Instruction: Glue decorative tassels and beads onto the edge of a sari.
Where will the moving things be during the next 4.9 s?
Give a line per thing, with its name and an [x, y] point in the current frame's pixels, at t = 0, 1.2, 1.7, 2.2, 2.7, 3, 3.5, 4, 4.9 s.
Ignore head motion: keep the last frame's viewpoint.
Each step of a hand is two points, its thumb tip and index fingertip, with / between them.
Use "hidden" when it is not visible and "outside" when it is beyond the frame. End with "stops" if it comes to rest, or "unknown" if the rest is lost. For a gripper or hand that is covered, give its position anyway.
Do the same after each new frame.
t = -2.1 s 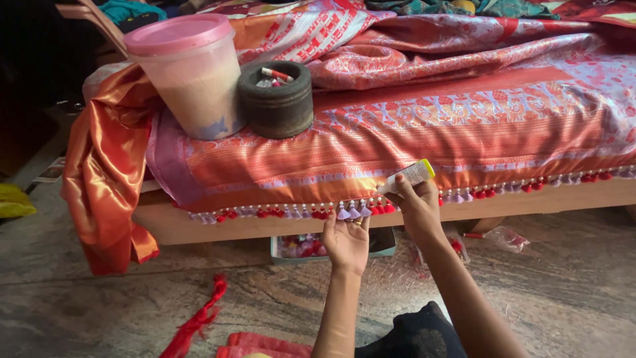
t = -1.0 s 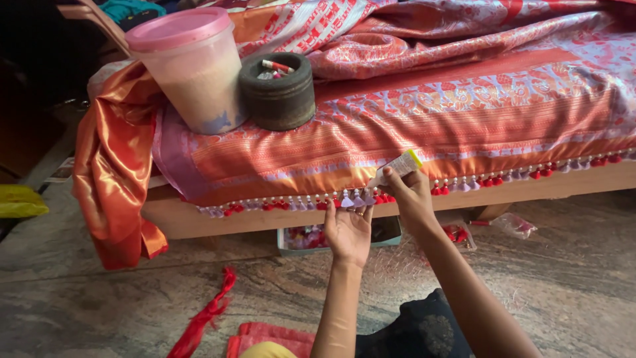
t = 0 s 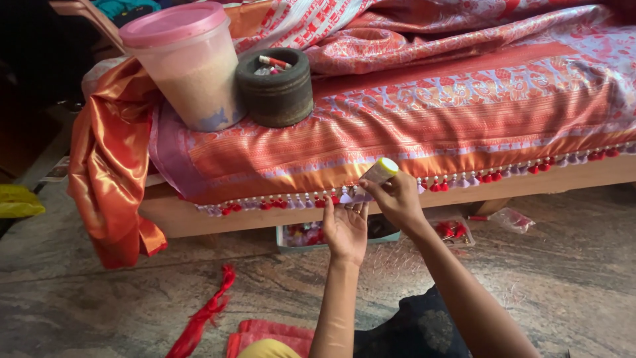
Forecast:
white glue bottle with yellow end: [379, 173] [392, 172] [421, 167] [390, 176] [407, 172] [400, 177] [398, 183] [428, 176] [406, 184]
red and lilac sari with tassels: [384, 110] [384, 108] [378, 112] [374, 113] [371, 113] [373, 113] [375, 114] [374, 119] [371, 119]
left hand: [325, 199]/[345, 185] [325, 198]/[346, 185] [360, 197]/[366, 186] [371, 200]/[367, 189] [375, 199]/[367, 186] [376, 203]/[367, 189] [376, 203]/[370, 192] [383, 202]/[370, 188] [384, 203]/[376, 193]
right hand: [363, 183]/[365, 180] [378, 180]/[379, 177] [406, 173]/[404, 173] [376, 185]/[377, 183] [391, 178]/[391, 176] [385, 183]/[387, 181] [384, 189]/[387, 185] [412, 182]/[408, 181] [390, 191]/[393, 190]

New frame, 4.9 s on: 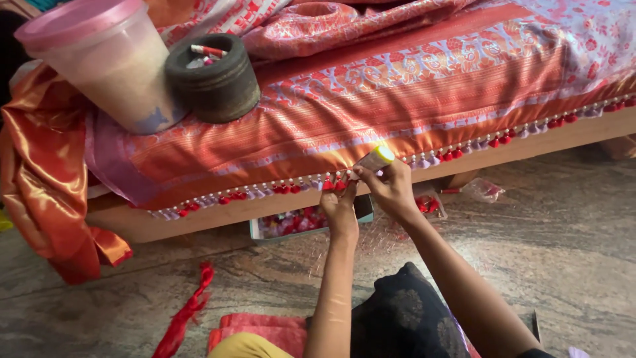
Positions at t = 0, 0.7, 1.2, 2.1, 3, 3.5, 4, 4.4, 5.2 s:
white glue bottle with yellow end: [374, 160] [392, 155] [392, 155] [408, 150] [385, 162] [401, 156] [399, 157] [415, 151] [391, 156]
red and lilac sari with tassels: [333, 94] [332, 94] [332, 95] [335, 94] [326, 95] [326, 92] [326, 92] [323, 93] [312, 95]
right hand: [357, 169]/[361, 167] [374, 161]/[373, 158] [375, 162]/[375, 161] [394, 154]/[391, 153] [370, 168]/[369, 169] [387, 159]/[384, 159] [384, 160]/[383, 161] [404, 152]/[398, 153] [376, 161]/[376, 158]

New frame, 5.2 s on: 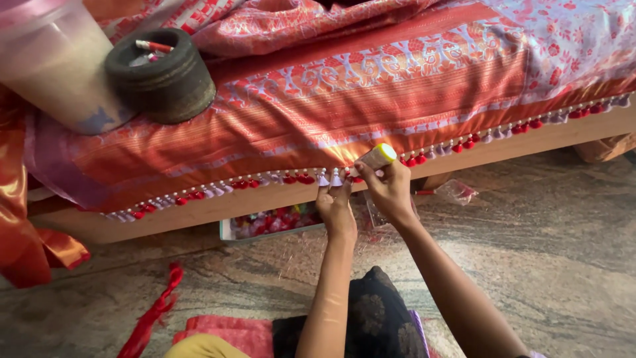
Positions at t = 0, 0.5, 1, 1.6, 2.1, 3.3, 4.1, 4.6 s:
white glue bottle with yellow end: [376, 159] [394, 159] [385, 159] [411, 156] [381, 159] [392, 158] [390, 158] [425, 153]
left hand: [349, 182]/[328, 167] [352, 181]/[334, 165] [354, 182]/[331, 166] [361, 181]/[347, 163] [352, 181]/[346, 167] [353, 179]/[351, 169] [351, 179]/[351, 169] [356, 178]/[350, 163]
right hand: [360, 164]/[361, 161] [377, 161]/[378, 160] [368, 164]/[367, 164] [396, 159]/[394, 156] [364, 164]/[364, 161] [374, 161]/[374, 160] [372, 163]/[372, 161] [414, 152]/[408, 153]

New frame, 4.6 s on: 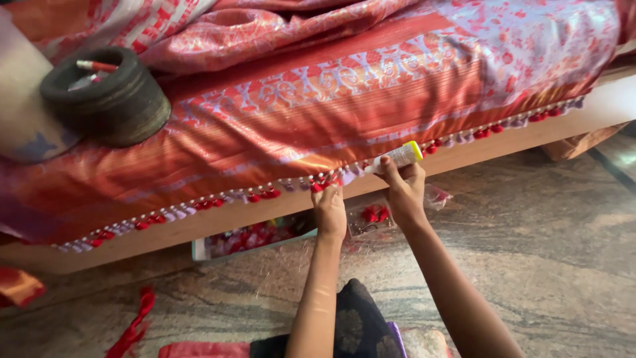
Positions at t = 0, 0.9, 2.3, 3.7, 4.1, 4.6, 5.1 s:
white glue bottle with yellow end: [397, 158] [363, 168] [396, 156] [407, 163] [412, 163] [399, 165] [400, 172]
left hand: [333, 186]/[326, 171] [341, 183]/[328, 170] [348, 187]/[346, 180] [351, 177]/[348, 173] [367, 181]/[360, 172] stops
right hand: [387, 158]/[381, 158] [348, 174]/[349, 172] [379, 162]/[381, 161] [389, 166]/[390, 164] [397, 166]/[393, 166] [379, 170]/[376, 169] [382, 174]/[383, 170]

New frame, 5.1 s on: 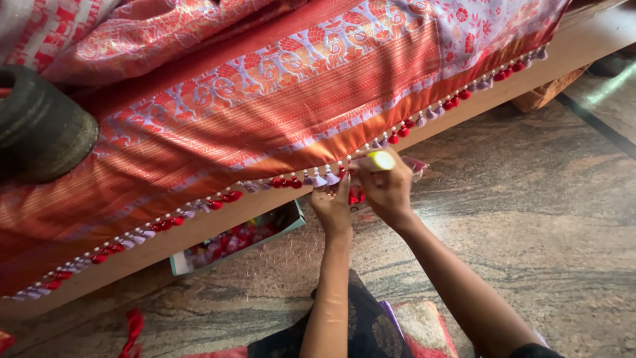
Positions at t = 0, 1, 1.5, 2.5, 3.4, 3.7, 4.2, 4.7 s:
white glue bottle with yellow end: [375, 161] [392, 153] [404, 151] [393, 150] [411, 148] [412, 149] [423, 144] [455, 141]
left hand: [347, 175]/[337, 164] [346, 178]/[344, 169] [342, 177]/[340, 170] [361, 170]/[357, 162] [368, 174]/[351, 148] [368, 178]/[366, 161] [367, 180]/[368, 178] [384, 158]/[371, 149]
right hand: [356, 165]/[357, 161] [370, 156]/[371, 152] [384, 152]/[384, 150] [374, 155]/[373, 152] [388, 152]/[387, 146] [390, 151]/[390, 147] [402, 145]/[405, 141] [435, 137]/[436, 132]

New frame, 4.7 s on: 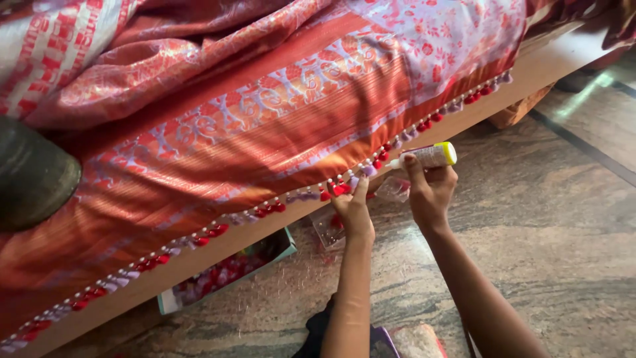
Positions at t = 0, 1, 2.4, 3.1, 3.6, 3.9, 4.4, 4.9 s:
white glue bottle with yellow end: [429, 157] [403, 163] [375, 134] [360, 145] [380, 145] [380, 148] [396, 150] [388, 160]
left hand: [364, 176]/[351, 168] [370, 182]/[358, 174] [244, 198]/[258, 153] [229, 202]/[252, 153] [234, 200]/[256, 155] [235, 201]/[256, 157] [237, 203]/[261, 157] [241, 203]/[264, 160]
right hand: [411, 155]/[411, 149] [382, 167]/[384, 165] [354, 139]/[351, 129] [336, 153]/[333, 146] [357, 150]/[352, 146] [357, 153]/[355, 149] [374, 153]/[371, 148] [362, 163]/[363, 158]

